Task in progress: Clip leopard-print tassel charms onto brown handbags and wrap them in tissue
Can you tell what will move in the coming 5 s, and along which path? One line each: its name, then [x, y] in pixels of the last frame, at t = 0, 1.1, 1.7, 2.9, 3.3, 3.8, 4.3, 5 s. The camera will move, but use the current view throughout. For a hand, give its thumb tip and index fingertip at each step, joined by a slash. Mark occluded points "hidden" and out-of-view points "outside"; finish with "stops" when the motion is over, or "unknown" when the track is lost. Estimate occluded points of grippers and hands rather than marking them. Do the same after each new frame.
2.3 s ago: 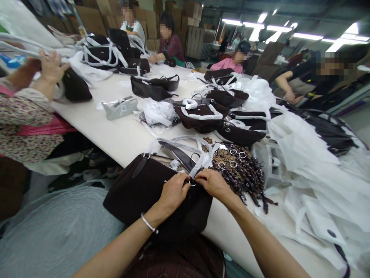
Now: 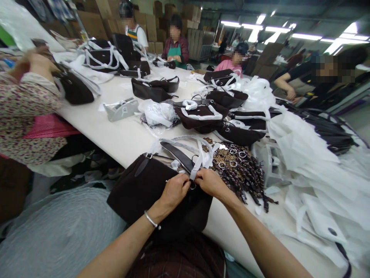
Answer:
leopard-print tassel charm: [189, 189] [184, 193] [184, 195] [184, 192] [184, 194] [184, 197] [184, 200] [184, 200]
left hand: [189, 182]/[190, 186] [184, 180]/[184, 185] [190, 180]/[191, 185] [189, 195]/[189, 189] [189, 196]/[189, 189] [190, 191]/[190, 189] [187, 194]/[189, 192] [187, 195]/[188, 193]
right hand: [197, 179]/[193, 181] [198, 179]/[194, 180] [192, 183]/[191, 184] [200, 191]/[199, 195] [199, 192]/[199, 196] [197, 192]/[196, 195] stops

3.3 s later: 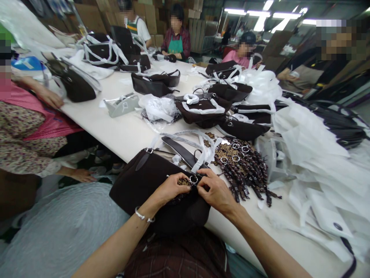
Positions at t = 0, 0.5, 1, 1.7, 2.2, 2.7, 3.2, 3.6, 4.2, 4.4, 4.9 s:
leopard-print tassel charm: [185, 188] [186, 191] [185, 194] [185, 194] [186, 192] [187, 194] [186, 195] stops

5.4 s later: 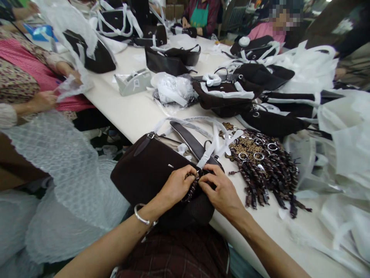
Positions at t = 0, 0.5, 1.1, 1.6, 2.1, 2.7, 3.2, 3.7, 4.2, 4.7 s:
leopard-print tassel charm: [191, 189] [191, 190] [192, 189] [192, 189] [192, 188] [191, 187] [191, 182] [193, 184] [191, 187] [194, 186]
left hand: [193, 177]/[200, 177] [193, 178]/[197, 179] [192, 180]/[197, 178] [193, 179]/[198, 179] [194, 173]/[195, 178] [192, 172]/[194, 176] [190, 157]/[192, 164] [203, 164]/[202, 165] [197, 164]/[195, 166] [201, 168]/[202, 174]
right hand: [203, 182]/[199, 185] [202, 181]/[200, 186] [201, 181]/[200, 184] [202, 182]/[201, 184] [202, 180]/[200, 181] [202, 180]/[200, 180] [210, 174]/[205, 170] [230, 174]/[225, 175] [208, 162]/[207, 158] [208, 171]/[208, 171]

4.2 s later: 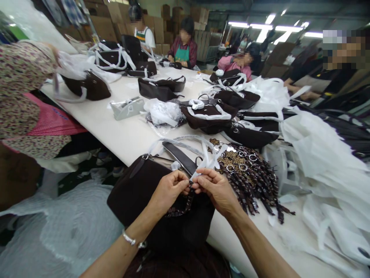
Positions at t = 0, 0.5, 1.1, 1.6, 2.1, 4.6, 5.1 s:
dark brown handbag: [162, 203] [161, 204] [160, 204] [161, 202] [165, 204] [173, 200] [173, 200]
leopard-print tassel charm: [186, 204] [188, 202] [189, 201] [188, 203] [189, 202] hidden [183, 172]
white tissue sheet: hidden hidden hidden hidden hidden [310, 140] [328, 138]
left hand: [190, 181]/[189, 183] [193, 184]/[195, 190] [193, 184]/[193, 191] [192, 186]/[193, 192] [187, 190]/[188, 189] unknown
right hand: [199, 178]/[198, 174] [200, 186]/[200, 186] [197, 187]/[197, 187] [194, 188]/[193, 187] [209, 197]/[207, 197] [316, 149]/[316, 151] outside/[348, 114]

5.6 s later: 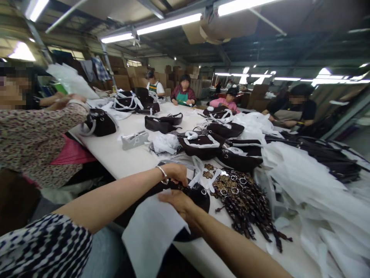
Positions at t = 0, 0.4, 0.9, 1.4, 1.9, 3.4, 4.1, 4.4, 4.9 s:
leopard-print tassel charm: [180, 185] [174, 184] [173, 194] [173, 201] [178, 205] [180, 210] [168, 220] [166, 222] [175, 216]
white tissue sheet: [215, 197] [142, 234] [162, 214] [157, 229] [166, 226] [166, 234] [165, 230] [163, 234] [166, 235]
left hand: [186, 186]/[183, 184] [183, 186]/[180, 187] [181, 191]/[181, 186] [180, 196]/[178, 186] [182, 204]/[174, 185] [176, 217]/[179, 214] [145, 242]/[147, 245] [177, 200]/[174, 205] [179, 206]/[179, 209]

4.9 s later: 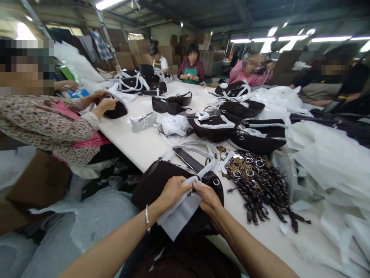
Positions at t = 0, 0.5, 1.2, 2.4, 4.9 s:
leopard-print tassel charm: [187, 195] [176, 200] [174, 210] hidden hidden
white tissue sheet: [179, 211] [178, 210] [181, 212] [180, 215] [179, 202]
right hand: [190, 182]/[192, 182] [202, 194]/[194, 189] [193, 185]/[191, 178] [191, 190]/[193, 188] unknown

